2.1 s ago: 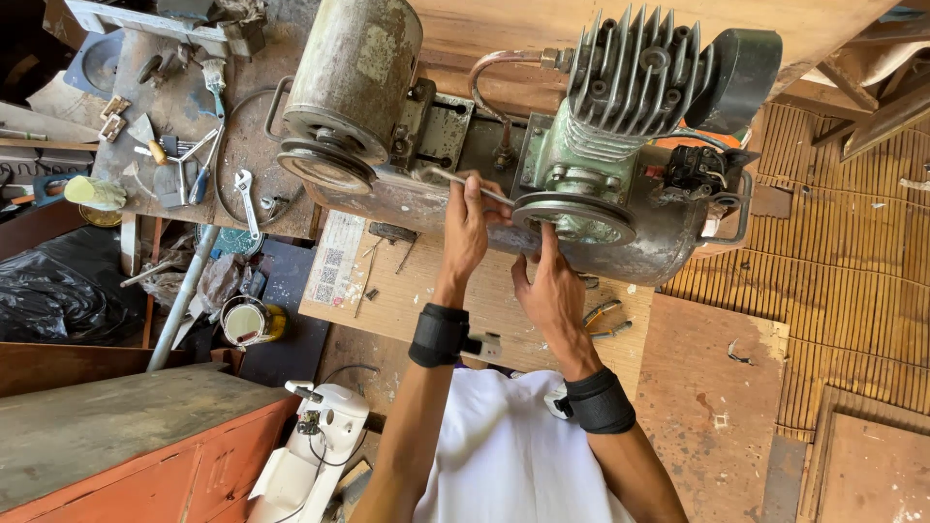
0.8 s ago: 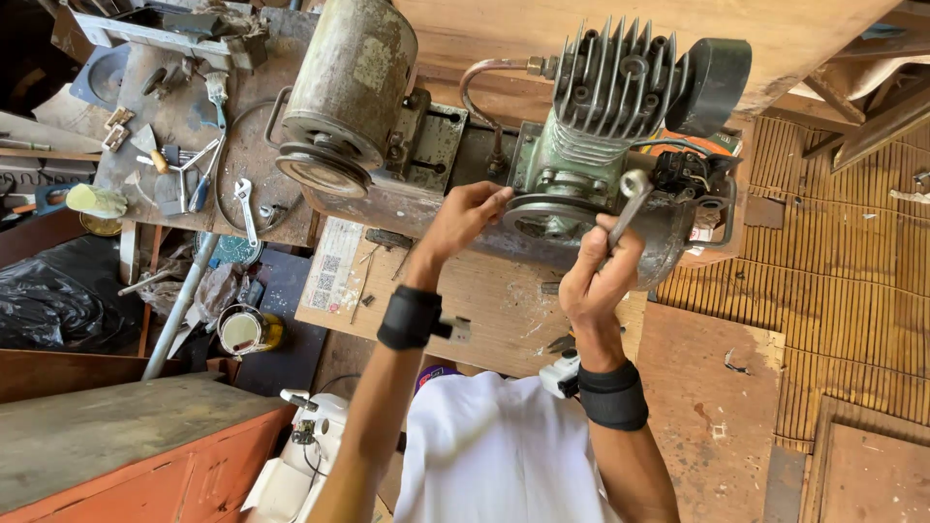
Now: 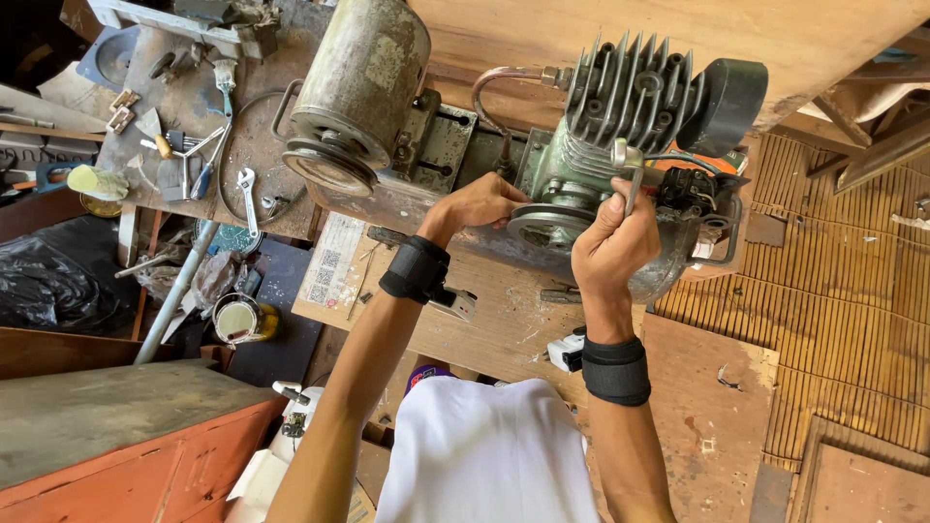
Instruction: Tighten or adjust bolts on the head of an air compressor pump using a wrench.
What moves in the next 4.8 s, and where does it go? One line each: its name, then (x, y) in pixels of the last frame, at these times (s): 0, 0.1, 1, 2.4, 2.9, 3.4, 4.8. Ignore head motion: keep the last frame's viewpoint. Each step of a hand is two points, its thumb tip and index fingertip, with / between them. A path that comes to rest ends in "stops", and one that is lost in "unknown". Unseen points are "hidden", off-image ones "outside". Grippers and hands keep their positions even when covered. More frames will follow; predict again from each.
silver offset ring wrench: (631, 196) (632, 198) (633, 204) (628, 203) (625, 209) (614, 265) (597, 280)
right hand: (617, 195)/(618, 182) (617, 197)/(618, 184) (618, 199)/(621, 187) (617, 194)/(620, 184) (619, 203)/(613, 189) (617, 221)/(613, 187) (605, 242)/(585, 201)

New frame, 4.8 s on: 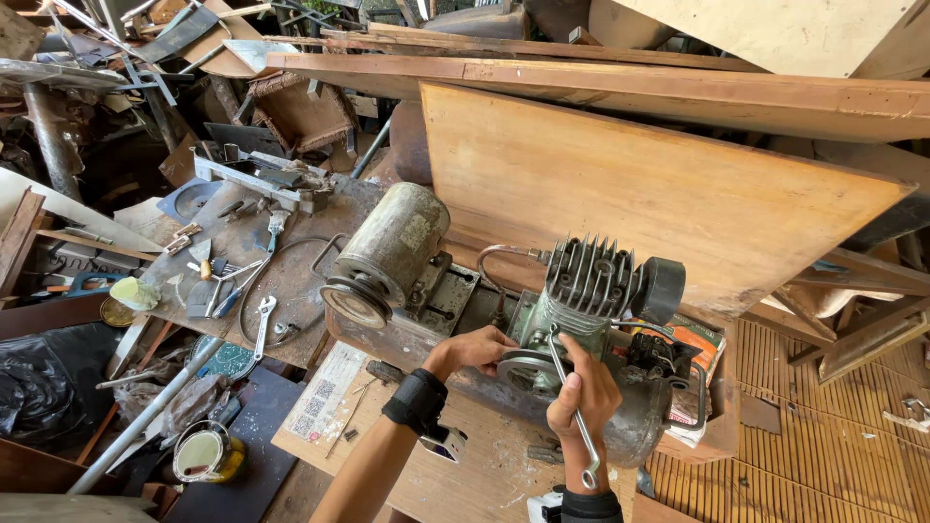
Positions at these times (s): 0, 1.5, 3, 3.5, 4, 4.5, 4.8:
silver offset ring wrench: (573, 404) (569, 404) (568, 408) (578, 396) (593, 409) stops
left hand: (517, 354)/(523, 363) (520, 357)/(517, 370) (500, 343)/(493, 349) (398, 417)/(397, 423) (364, 418)/(359, 416) stops
right hand: (578, 369)/(564, 335) (572, 368)/(564, 350) (568, 368)/(563, 353) (576, 371)/(572, 352) (594, 386)/(593, 362) stops

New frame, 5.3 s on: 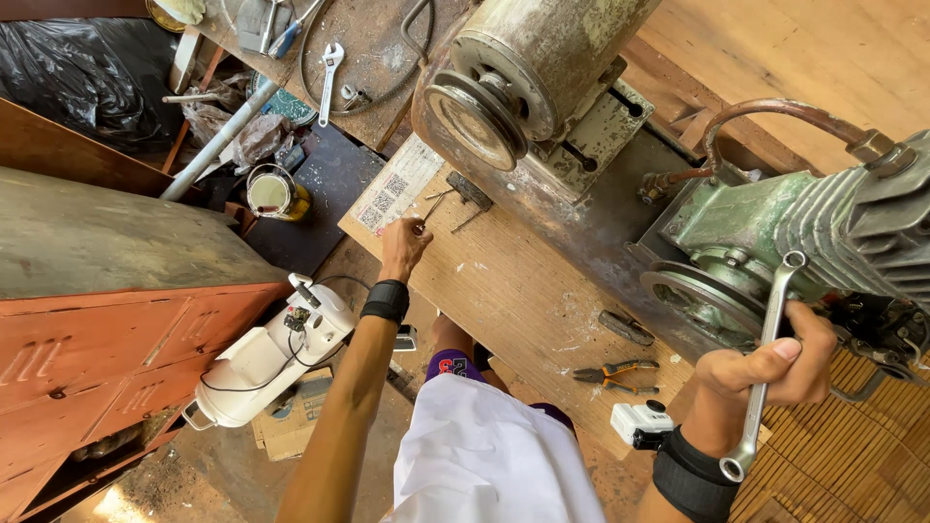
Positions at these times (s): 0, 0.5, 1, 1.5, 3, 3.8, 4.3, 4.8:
silver offset ring wrench: (764, 365) (766, 362) (765, 361) (765, 356) (753, 287) (834, 309) (829, 331) (819, 335)
small dark bolt: (420, 228) (424, 227) (411, 228) (419, 233) (436, 249) stops
left hand: (427, 233)/(422, 222) (428, 230)/(426, 222) (415, 225)/(410, 223) (421, 231)/(419, 227) (728, 299)/(794, 289) (848, 319)/(918, 294) (736, 305)/(737, 243) (706, 293)/(742, 250)
right hand: (792, 339)/(787, 304) (793, 335)/(789, 304) (789, 339)/(781, 305) (793, 333)/(786, 298) (734, 287)/(773, 275) (752, 297)/(771, 292) (813, 320)/(816, 313) (794, 326)/(802, 316)

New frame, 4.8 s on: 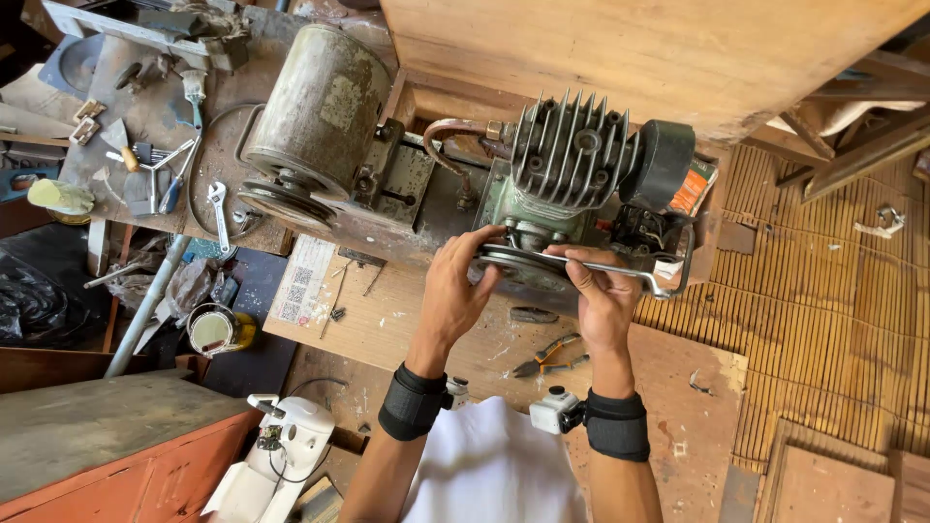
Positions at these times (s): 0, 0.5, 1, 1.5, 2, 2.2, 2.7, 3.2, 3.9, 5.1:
silver offset ring wrench: (589, 264) (579, 266) (579, 273) (576, 271) (547, 247) (479, 224) (451, 240) (453, 253) (472, 247) (424, 233)
left hand: (497, 269)/(497, 228) (492, 253)/(495, 228) (499, 244)/(495, 230) (497, 243)/(496, 237) (497, 252)/(496, 227) (497, 259)/(479, 217) (501, 247)/(490, 245) (499, 260)/(483, 262) (480, 275)/(474, 253) (421, 227)/(433, 224)
right hand: (572, 265)/(571, 255) (592, 275)/(580, 260) (601, 284)/(596, 273) (604, 286)/(599, 275) (534, 257)/(546, 230) (492, 271)/(499, 228) (499, 268)/(510, 228) (504, 272)/(523, 236) (503, 269)/(513, 237) (463, 260)/(470, 227)

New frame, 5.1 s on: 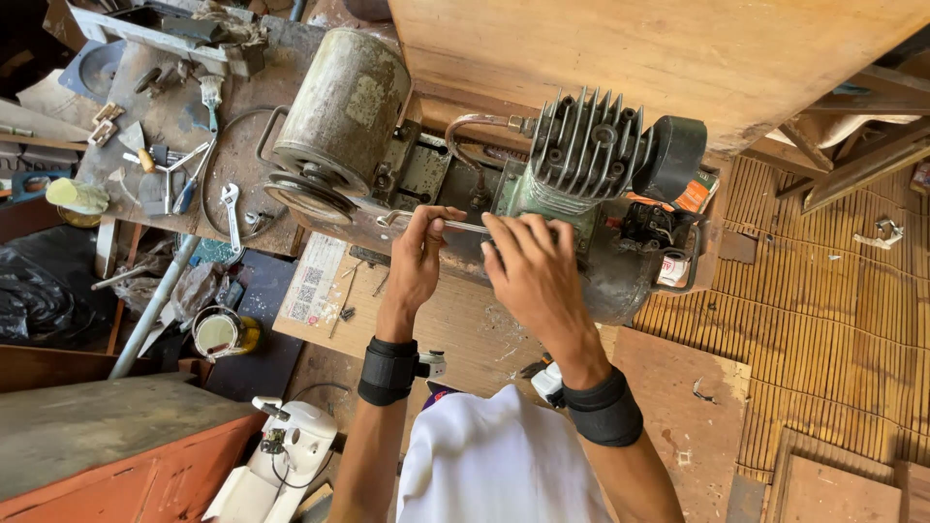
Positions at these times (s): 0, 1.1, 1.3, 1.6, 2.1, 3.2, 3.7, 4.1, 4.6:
silver offset ring wrench: (443, 222) (542, 264) (579, 256) (595, 258) (599, 248) (587, 255) (584, 242) (504, 214) (471, 226)
left hand: (440, 217)/(451, 216) (504, 245)/(509, 215) (516, 245)/(523, 229) (554, 251)/(562, 232) (532, 247)/(522, 209) (518, 226)/(514, 215) (516, 225)/(511, 218) (512, 243)/(485, 214) (517, 231)/(509, 230)
right hand: (482, 248)/(489, 216) (508, 249)/(511, 236) (612, 261)/(645, 237) (610, 276)/(616, 254) (621, 258)/(619, 242) (599, 266)/(602, 254) (607, 258)/(622, 232) (516, 253)/(528, 197) (524, 256)/(529, 214)

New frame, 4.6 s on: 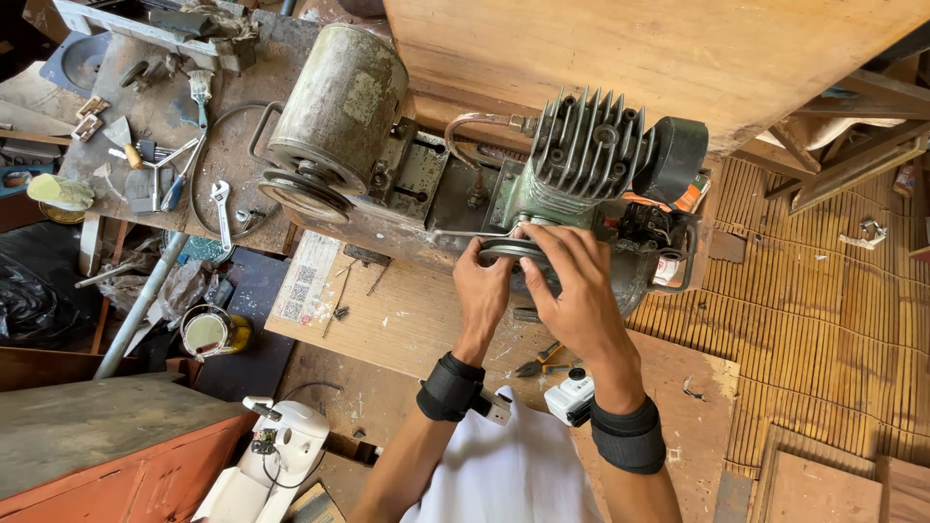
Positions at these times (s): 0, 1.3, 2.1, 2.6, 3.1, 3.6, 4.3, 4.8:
silver offset ring wrench: (468, 234) (453, 231) (579, 244) (598, 265) (590, 268) (584, 246) (539, 211) (500, 196)
left hand: (513, 238)/(506, 237) (445, 226)/(468, 225) (555, 250)/(557, 234) (507, 230)/(519, 221) (513, 239)/(522, 218) (544, 272)/(523, 219) (492, 223)/(494, 210) (513, 229)/(509, 210)
right hand: (521, 266)/(526, 224) (515, 266)/(528, 222) (580, 249)/(594, 233) (639, 275)/(646, 274) (623, 281)/(635, 281) (601, 254)/(625, 238) (525, 222)/(537, 210) (531, 272)/(542, 213)

